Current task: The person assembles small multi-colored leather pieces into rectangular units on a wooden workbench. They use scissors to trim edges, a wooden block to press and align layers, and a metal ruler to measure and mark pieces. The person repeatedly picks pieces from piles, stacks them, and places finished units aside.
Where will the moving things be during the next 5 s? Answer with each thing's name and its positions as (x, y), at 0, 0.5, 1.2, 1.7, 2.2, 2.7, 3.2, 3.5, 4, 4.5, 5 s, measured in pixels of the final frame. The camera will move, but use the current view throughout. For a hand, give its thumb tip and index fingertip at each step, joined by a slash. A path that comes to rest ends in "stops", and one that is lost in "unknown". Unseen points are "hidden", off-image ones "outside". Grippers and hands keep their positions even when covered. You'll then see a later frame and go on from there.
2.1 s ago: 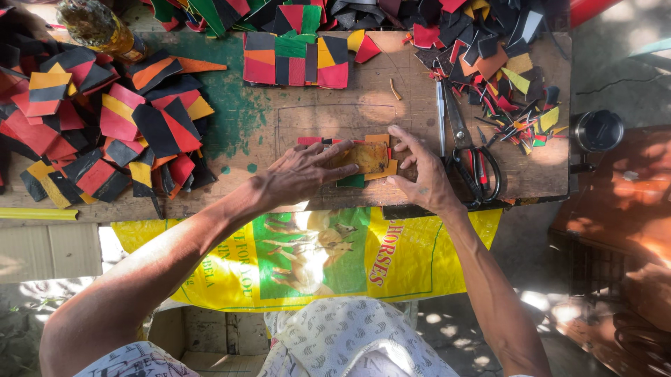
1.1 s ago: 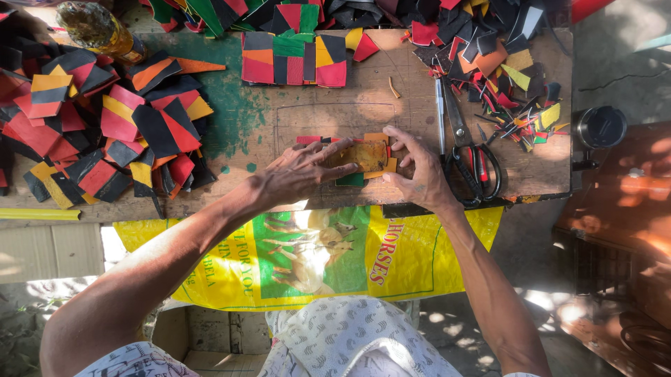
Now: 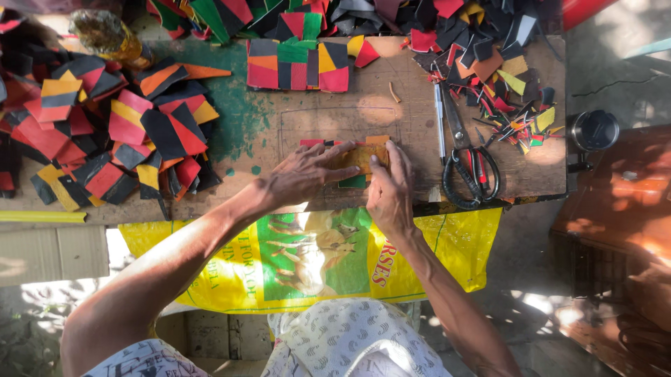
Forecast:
white and grey pen: (439, 120) (439, 120) (439, 120) (439, 120) (439, 120) (396, 85) (345, 232) (372, 242) (300, 230) (300, 211) (342, 221)
yellow-brown wooden block: (359, 158) (354, 160) (343, 166) stops
left hand: (314, 182)/(360, 170) (319, 184)/(363, 164) (302, 185)/(279, 140) (304, 188)/(298, 152) (438, 112)/(418, 115) (391, 103)/(387, 105) (336, 255)/(340, 237) (355, 258)/(370, 265) (313, 251)/(315, 241) (324, 216)/(318, 208) (301, 220)/(279, 203)
right hand: (375, 178)/(373, 159) (362, 176)/(363, 156) (339, 189)/(329, 152) (337, 191)/(324, 151) (325, 182)/(330, 152) (339, 188)/(339, 173) (352, 224)/(341, 218) (384, 219)/(378, 217) (421, 181)/(415, 178) (360, 222)/(350, 211) (371, 226)/(365, 219)

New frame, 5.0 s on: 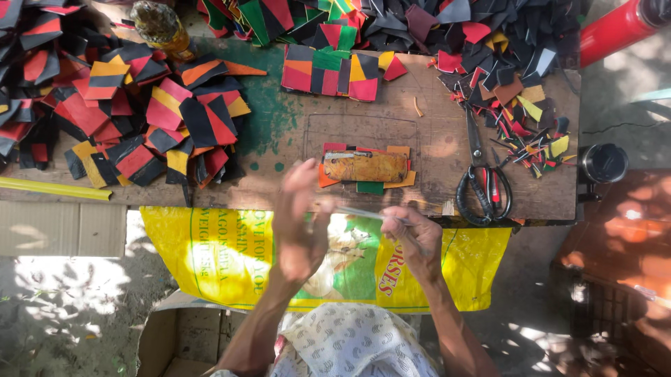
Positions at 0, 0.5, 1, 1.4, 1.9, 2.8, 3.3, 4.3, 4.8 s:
white and grey pen: (362, 214) (362, 214) (363, 170) (299, 161) (314, 164) (315, 162) (318, 161) (371, 172) (375, 178)
left hand: (330, 202)/(315, 182) (338, 226)/(345, 220) (343, 176)/(358, 161) (307, 178)/(311, 163) (317, 181)/(320, 150) (321, 177)/(320, 175) (322, 172)/(319, 175) (358, 175)/(378, 157) (378, 206)/(380, 165)
right hand: (389, 221)/(383, 215) (384, 215)/(377, 205) (390, 179)/(392, 161) (387, 181)/(391, 165) (387, 190)/(361, 163) (351, 203)/(352, 162) (354, 209)/(350, 166) (391, 177)/(387, 165) (407, 191)/(412, 146)

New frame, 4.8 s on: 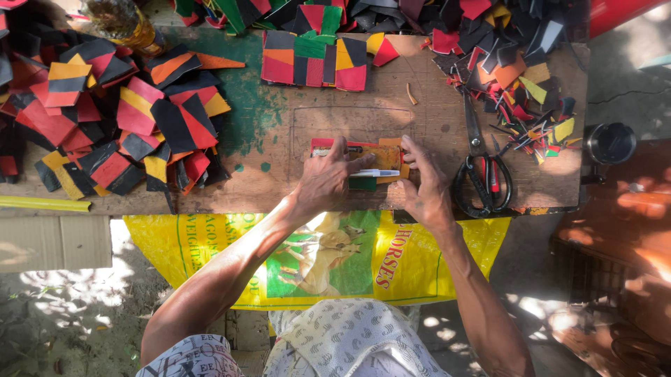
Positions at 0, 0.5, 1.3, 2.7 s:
white and grey pen: (367, 173) (366, 165) (277, 165) (305, 156)
left hand: (371, 203)/(372, 157) (357, 179)/(371, 152) (289, 185)/(286, 188) (309, 185)/(309, 155)
right hand: (401, 184)/(405, 137) (383, 173)/(381, 156) (365, 179)/(352, 153) (361, 184)/(346, 153)

